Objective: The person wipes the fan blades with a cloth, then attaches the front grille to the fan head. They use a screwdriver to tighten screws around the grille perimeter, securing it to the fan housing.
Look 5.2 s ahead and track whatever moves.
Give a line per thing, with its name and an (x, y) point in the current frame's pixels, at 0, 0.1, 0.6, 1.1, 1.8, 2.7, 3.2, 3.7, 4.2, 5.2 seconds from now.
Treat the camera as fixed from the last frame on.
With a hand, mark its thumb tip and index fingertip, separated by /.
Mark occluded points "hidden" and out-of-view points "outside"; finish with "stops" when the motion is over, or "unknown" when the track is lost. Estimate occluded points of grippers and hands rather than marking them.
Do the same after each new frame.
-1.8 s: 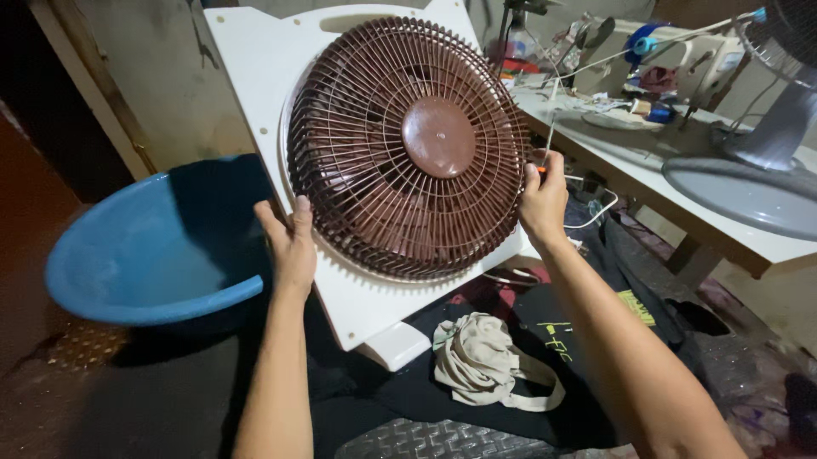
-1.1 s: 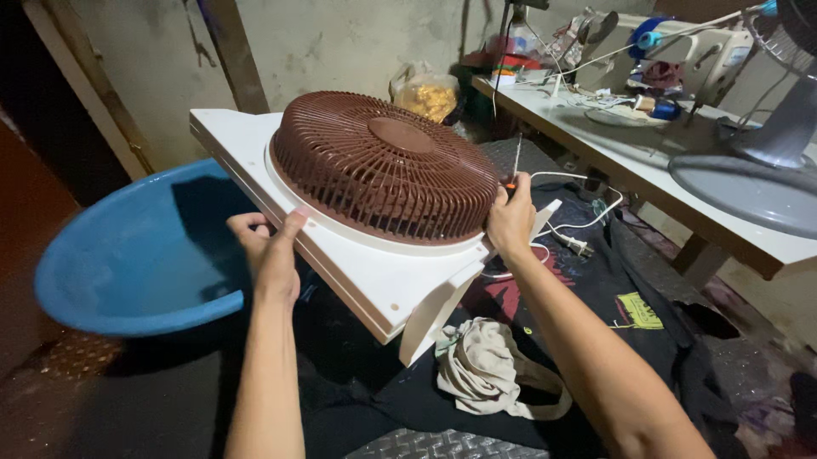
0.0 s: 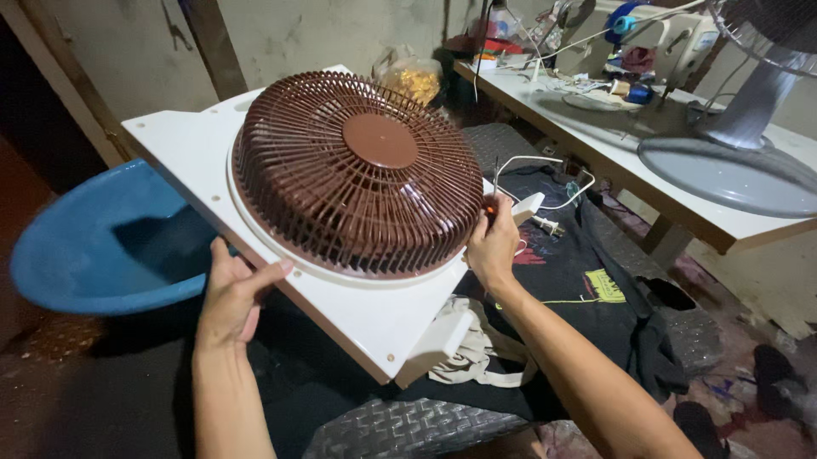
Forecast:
black and orange screwdriver: (493, 208) (492, 211) (488, 219) (554, 227) (585, 279) (439, 295) (439, 296) (452, 302) (461, 285) (483, 246)
left hand: (287, 266)/(252, 222) (287, 276)/(248, 228) (317, 243)/(241, 196) (390, 248)/(382, 217) (388, 299)/(384, 229) (395, 299)/(387, 236) (399, 299)/(390, 234) (417, 292)/(386, 233) (426, 294)/(385, 234) (420, 291)/(387, 233)
right hand: (484, 214)/(488, 198) (484, 216)/(486, 201) (482, 224)/(484, 207) (541, 240)/(546, 239) (579, 288)/(578, 277) (429, 295)/(420, 275) (431, 298)/(420, 278) (434, 308)/(416, 278) (498, 276)/(468, 237) (496, 248)/(501, 223)

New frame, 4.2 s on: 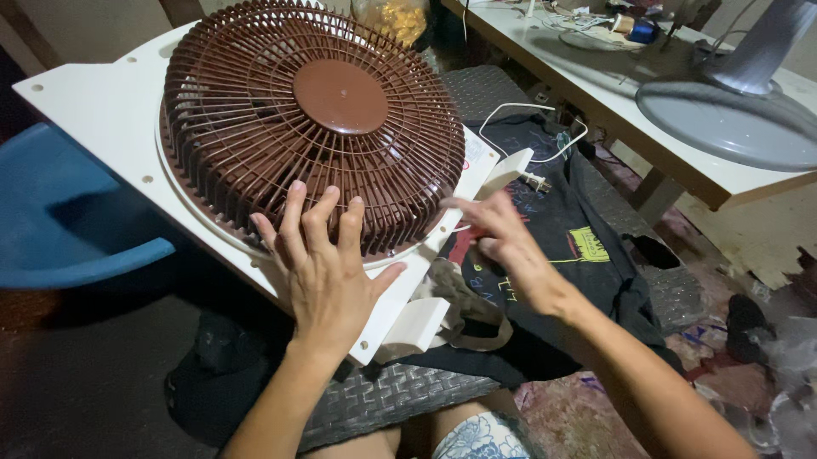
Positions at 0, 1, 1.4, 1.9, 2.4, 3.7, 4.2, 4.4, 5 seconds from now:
black and orange screwdriver: (443, 259) (468, 218) (463, 218) (455, 216) (456, 212) (430, 200) (431, 204) (427, 195) (433, 206)
left hand: (405, 268)/(357, 203) (398, 264)/(359, 202) (398, 264)/(358, 202) (397, 264)/(359, 202) (397, 264)/(360, 202) (393, 268)/(361, 200) (393, 267)/(361, 200) (394, 268)/(361, 200) (387, 265)/(362, 200)
right hand: (484, 249)/(452, 204) (482, 220)/(489, 191) (474, 219)/(481, 188) (463, 221)/(466, 192) (463, 209)/(467, 180) (459, 183)/(434, 143) (446, 185)/(435, 149) (463, 193)/(428, 151) (441, 185)/(448, 163)

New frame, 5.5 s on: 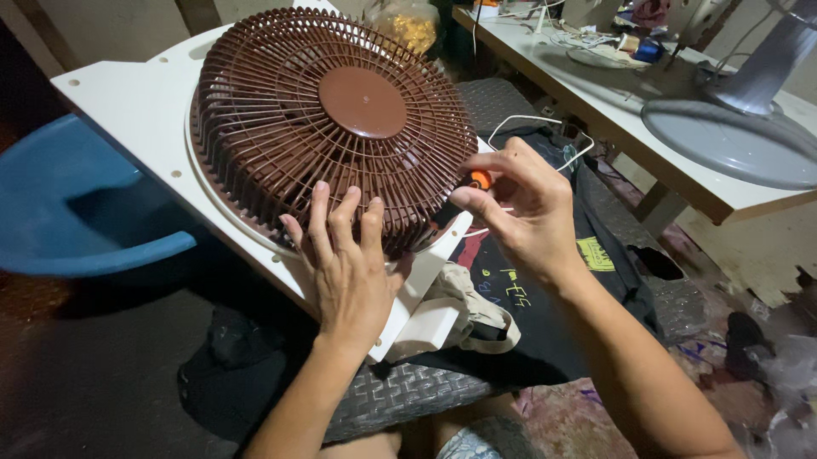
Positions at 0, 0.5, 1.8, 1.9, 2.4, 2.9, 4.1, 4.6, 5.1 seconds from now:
black and orange screwdriver: (447, 212) (445, 209) (447, 208) (446, 208) (453, 212) (453, 205) (454, 193) (453, 184) (476, 184)
left hand: (399, 274)/(376, 202) (407, 271)/(377, 202) (405, 275)/(377, 204) (406, 274)/(377, 204) (399, 275)/(374, 204) (406, 273)/(378, 204) (400, 266)/(378, 203) (391, 264)/(377, 207) (383, 248)/(380, 204)
right hand: (454, 195)/(458, 165) (477, 201)/(455, 162) (465, 194)/(447, 160) (460, 192)/(444, 169) (459, 201)/(471, 172) (461, 191)/(472, 179) (456, 208)/(444, 207) (416, 188)/(394, 180) (439, 161)/(422, 143)

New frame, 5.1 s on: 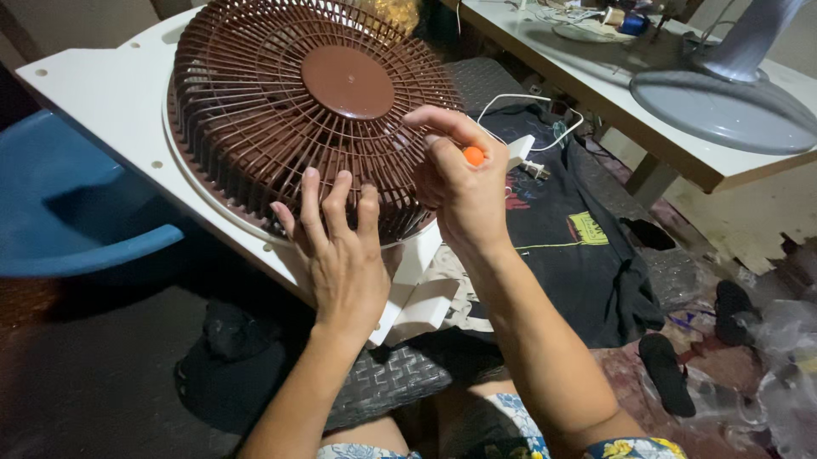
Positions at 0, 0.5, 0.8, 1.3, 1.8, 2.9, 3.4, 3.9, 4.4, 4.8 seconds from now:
white box fan with brown grille: (306, 140) (305, 139) (305, 141) (303, 145) (321, 152) (408, 157) (399, 157) (420, 148) stops
black and orange screwdriver: (466, 163) (492, 186) (586, 157) hidden hidden (589, 200) (612, 257) (588, 263) (494, 267) (503, 268)
left hand: (375, 233)/(369, 188) (379, 239)/(368, 184) (393, 244)/(357, 189) (318, 281)/(304, 242) (274, 273)/(279, 238) (308, 208)/(320, 196) (313, 210)/(322, 204) (311, 198)/(289, 163) (475, 232)/(475, 217) (466, 205)/(467, 193)
right hand: (428, 140)/(410, 122) (463, 145)/(448, 134) (543, 121)/(532, 108) (507, 131)/(500, 139) (530, 176)/(531, 169) (563, 185)/(566, 174) (547, 260)/(532, 252) (522, 251)/(522, 245) (479, 224)/(474, 226) (495, 222)/(492, 225)

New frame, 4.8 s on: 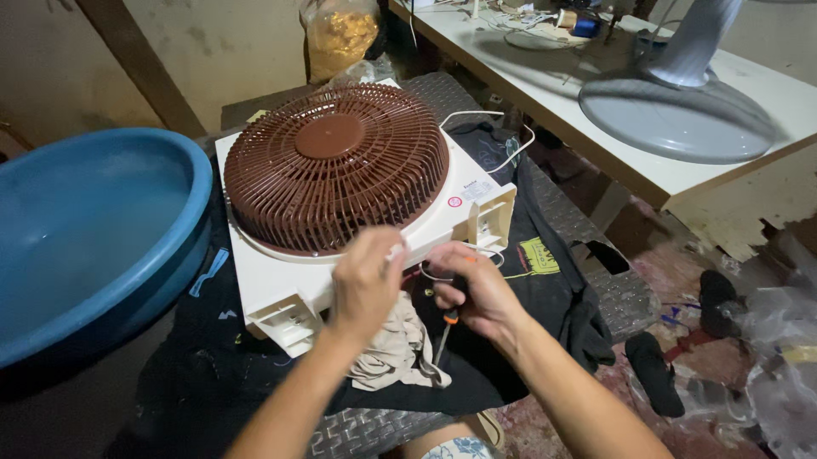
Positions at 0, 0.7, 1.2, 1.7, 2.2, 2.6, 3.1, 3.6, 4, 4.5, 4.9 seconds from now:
black and orange screwdriver: (453, 309) (464, 311) (464, 311) (461, 312) (460, 310) (461, 313) (473, 263) (457, 137) (454, 134) (445, 132) (439, 132)
left hand: (402, 250)/(400, 239) (429, 189)/(427, 191) (430, 201)/(428, 201) (427, 209)/(429, 204) (431, 199)/(428, 206) (433, 198)/(433, 202) (415, 208)/(442, 160) (421, 224)/(416, 155) stops
right hand: (440, 259)/(438, 263) (455, 265)/(450, 271) (455, 265)/(450, 270) (453, 267)/(447, 269) (453, 267)/(446, 270) (454, 271)/(445, 267) (477, 229)/(466, 213) (441, 129)/(453, 102) (436, 132)/(446, 107) (425, 132)/(432, 105) (421, 123)/(419, 100)

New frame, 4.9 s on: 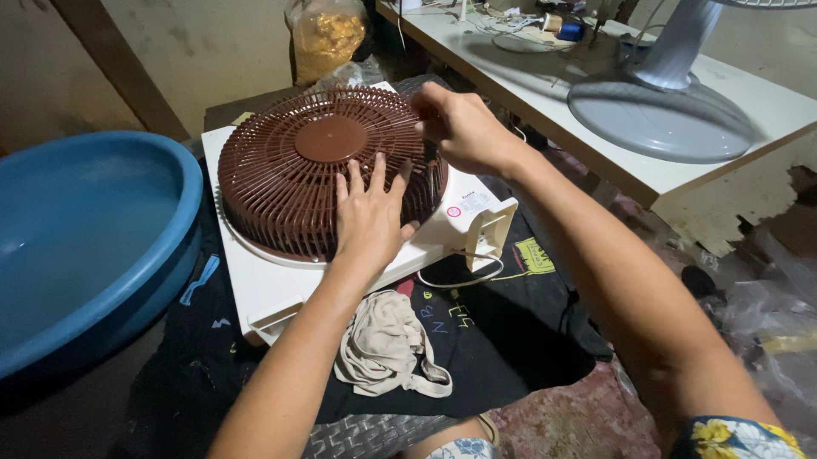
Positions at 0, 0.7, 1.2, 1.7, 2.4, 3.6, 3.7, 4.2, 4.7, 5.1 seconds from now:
black and orange screwdriver: (434, 138) (442, 127) (449, 120) (436, 132) (420, 149) (422, 146) (421, 139) (435, 141) (437, 147) (439, 152)
left hand: (414, 230)/(405, 161) (415, 227)/(405, 164) (417, 227)/(406, 165) (417, 227)/(405, 168) (414, 226)/(404, 166) (416, 230)/(400, 188) (419, 228)/(406, 170) (420, 226)/(409, 159) (419, 229)/(406, 168) (423, 226)/(411, 161)
right hand: (416, 128)/(413, 106) (415, 116)/(448, 104) (429, 106)/(458, 99) (420, 102)/(418, 113) (397, 110)/(395, 122) (407, 88)/(393, 104) (397, 94)/(390, 111) (420, 87)/(398, 87) (465, 76)/(457, 75) (412, 93)/(391, 99)

